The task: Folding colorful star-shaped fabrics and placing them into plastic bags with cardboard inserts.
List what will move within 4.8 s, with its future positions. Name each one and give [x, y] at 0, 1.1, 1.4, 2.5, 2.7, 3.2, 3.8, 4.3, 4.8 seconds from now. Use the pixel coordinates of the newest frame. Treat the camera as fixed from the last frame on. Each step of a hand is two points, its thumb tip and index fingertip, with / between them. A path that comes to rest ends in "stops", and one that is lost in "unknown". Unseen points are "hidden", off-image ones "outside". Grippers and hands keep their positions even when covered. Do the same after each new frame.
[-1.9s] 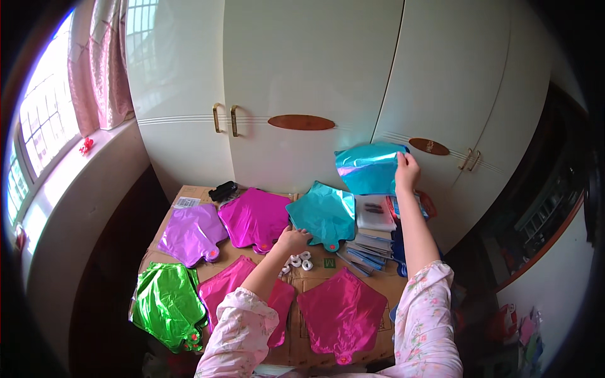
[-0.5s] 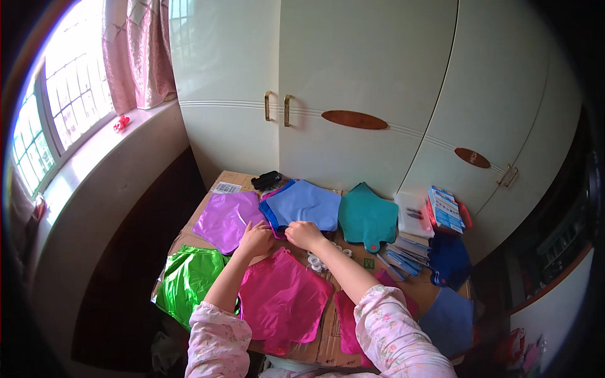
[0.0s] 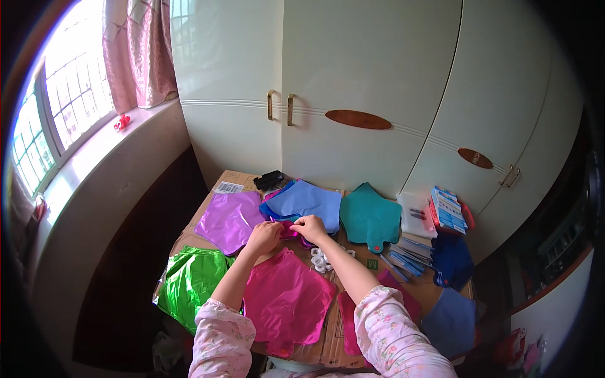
stack of colorful star-shaped foil balloons: [302, 206] [339, 145] [260, 213] [239, 213] [244, 212] [302, 147] [199, 284] stops
left hand: [280, 231]/[282, 228] [276, 232]/[271, 219] [223, 243]/[220, 238] [228, 245]/[217, 236] [231, 248]/[215, 229] [231, 247]/[215, 227] [188, 305]/[180, 280] [176, 303]/[168, 284] [193, 330]/[193, 327]
right hand: [291, 226]/[296, 226] [347, 165]/[344, 161] [249, 237]/[248, 235] [235, 237]/[237, 235] [239, 225]/[241, 222] [316, 148]/[318, 147] [206, 324]/[209, 323] [207, 329]/[211, 327] [201, 322]/[202, 318]

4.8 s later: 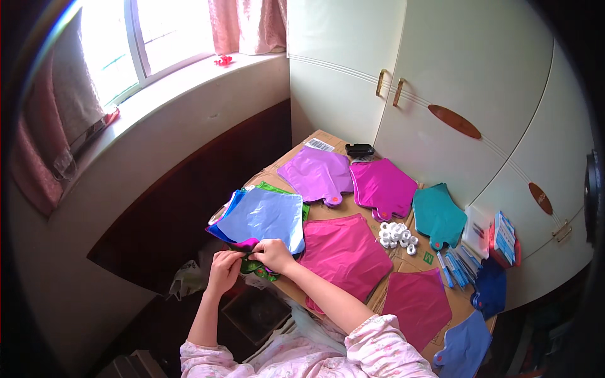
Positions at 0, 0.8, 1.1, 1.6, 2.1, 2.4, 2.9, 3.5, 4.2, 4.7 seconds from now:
stack of colorful star-shaped foil balloons: [263, 219] [340, 166] [457, 187] [406, 286] [406, 308] [403, 315] [413, 310] [412, 306] [391, 313] [391, 312]
left hand: [239, 260]/[241, 257] [251, 259]/[235, 229] [330, 270]/[322, 228] [379, 314]/[383, 306] [364, 325]/[374, 313] [364, 333]/[373, 321] [374, 325]/[380, 301] [372, 324]/[384, 294] [360, 356]/[358, 355] [366, 349]/[367, 359]
right hand: [251, 255]/[254, 252] [374, 181]/[372, 175] [444, 230]/[446, 226] [377, 335]/[382, 332] [451, 327]/[448, 312] [439, 325]/[441, 316] [448, 316]/[449, 310] [438, 310]/[452, 302] [428, 315]/[441, 303] [418, 304]/[431, 290]

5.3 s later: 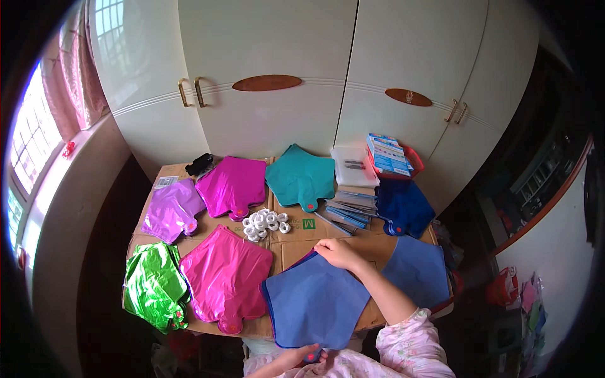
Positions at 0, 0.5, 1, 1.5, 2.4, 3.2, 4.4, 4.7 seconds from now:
stack of colorful star-shaped foil balloons: [314, 302] [311, 302] [312, 302] [315, 301] [315, 301] [314, 279] [313, 271] [315, 273]
left hand: [317, 346]/[323, 351] [311, 344]/[323, 348] [311, 342]/[324, 348] [306, 335]/[323, 344] [314, 338]/[322, 345] [322, 318]/[327, 321] [292, 295]/[294, 287] [293, 286]/[280, 275]
right hand: [314, 246]/[318, 251] [307, 247]/[316, 249] [306, 246]/[315, 251] [315, 248]/[322, 254] [313, 248]/[316, 252] [309, 230]/[313, 230] [303, 272]/[304, 247] [302, 273]/[304, 247]

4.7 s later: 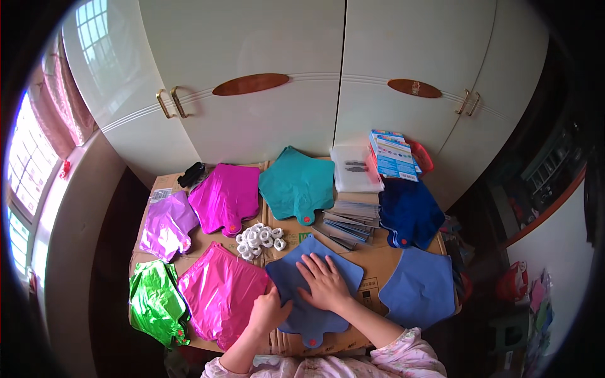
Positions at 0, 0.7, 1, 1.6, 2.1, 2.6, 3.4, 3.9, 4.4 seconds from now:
left hand: [290, 303]/[278, 291] [282, 290]/[267, 279] [287, 300]/[272, 291] [287, 291]/[272, 288] [301, 294]/[291, 295] [304, 296]/[298, 290] [306, 297]/[301, 285] [295, 296]/[294, 273] [298, 302]/[298, 267]
right hand: [300, 289]/[301, 263] [300, 289]/[299, 263] [299, 289]/[299, 263] [297, 289]/[294, 264] [300, 290]/[295, 268] [301, 289]/[296, 269] [306, 277]/[311, 273] [310, 274]/[315, 273] [313, 274]/[316, 274]

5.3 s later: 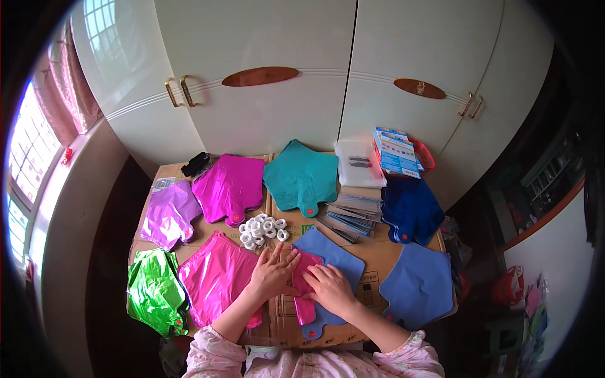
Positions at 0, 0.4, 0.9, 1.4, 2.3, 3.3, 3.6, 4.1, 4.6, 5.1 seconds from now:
left hand: [297, 291]/[299, 254] [295, 275]/[295, 249] [299, 317]/[294, 271] [300, 298]/[293, 254] [306, 309]/[307, 262] [313, 314]/[321, 273] [314, 314]/[320, 270] unknown
right hand: [307, 295]/[306, 274] [306, 296]/[305, 273] [306, 302]/[306, 271] [308, 318]/[306, 273] [314, 303]/[314, 267] [346, 280]/[360, 266] [341, 293]/[354, 288] [342, 287]/[352, 276] [319, 303]/[321, 281] [319, 303]/[319, 282]

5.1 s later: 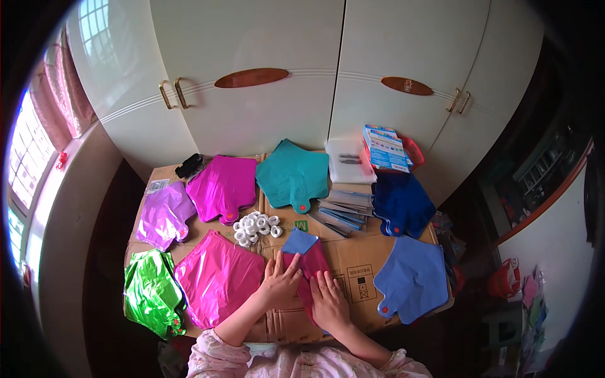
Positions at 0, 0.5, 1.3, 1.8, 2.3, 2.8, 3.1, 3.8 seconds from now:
left hand: [302, 298]/[298, 271] [298, 265]/[292, 262] [296, 267]/[290, 265] [295, 267]/[289, 264] [317, 276]/[321, 260] [312, 259]/[314, 243] [296, 256]/[287, 252] [299, 268]/[293, 264]

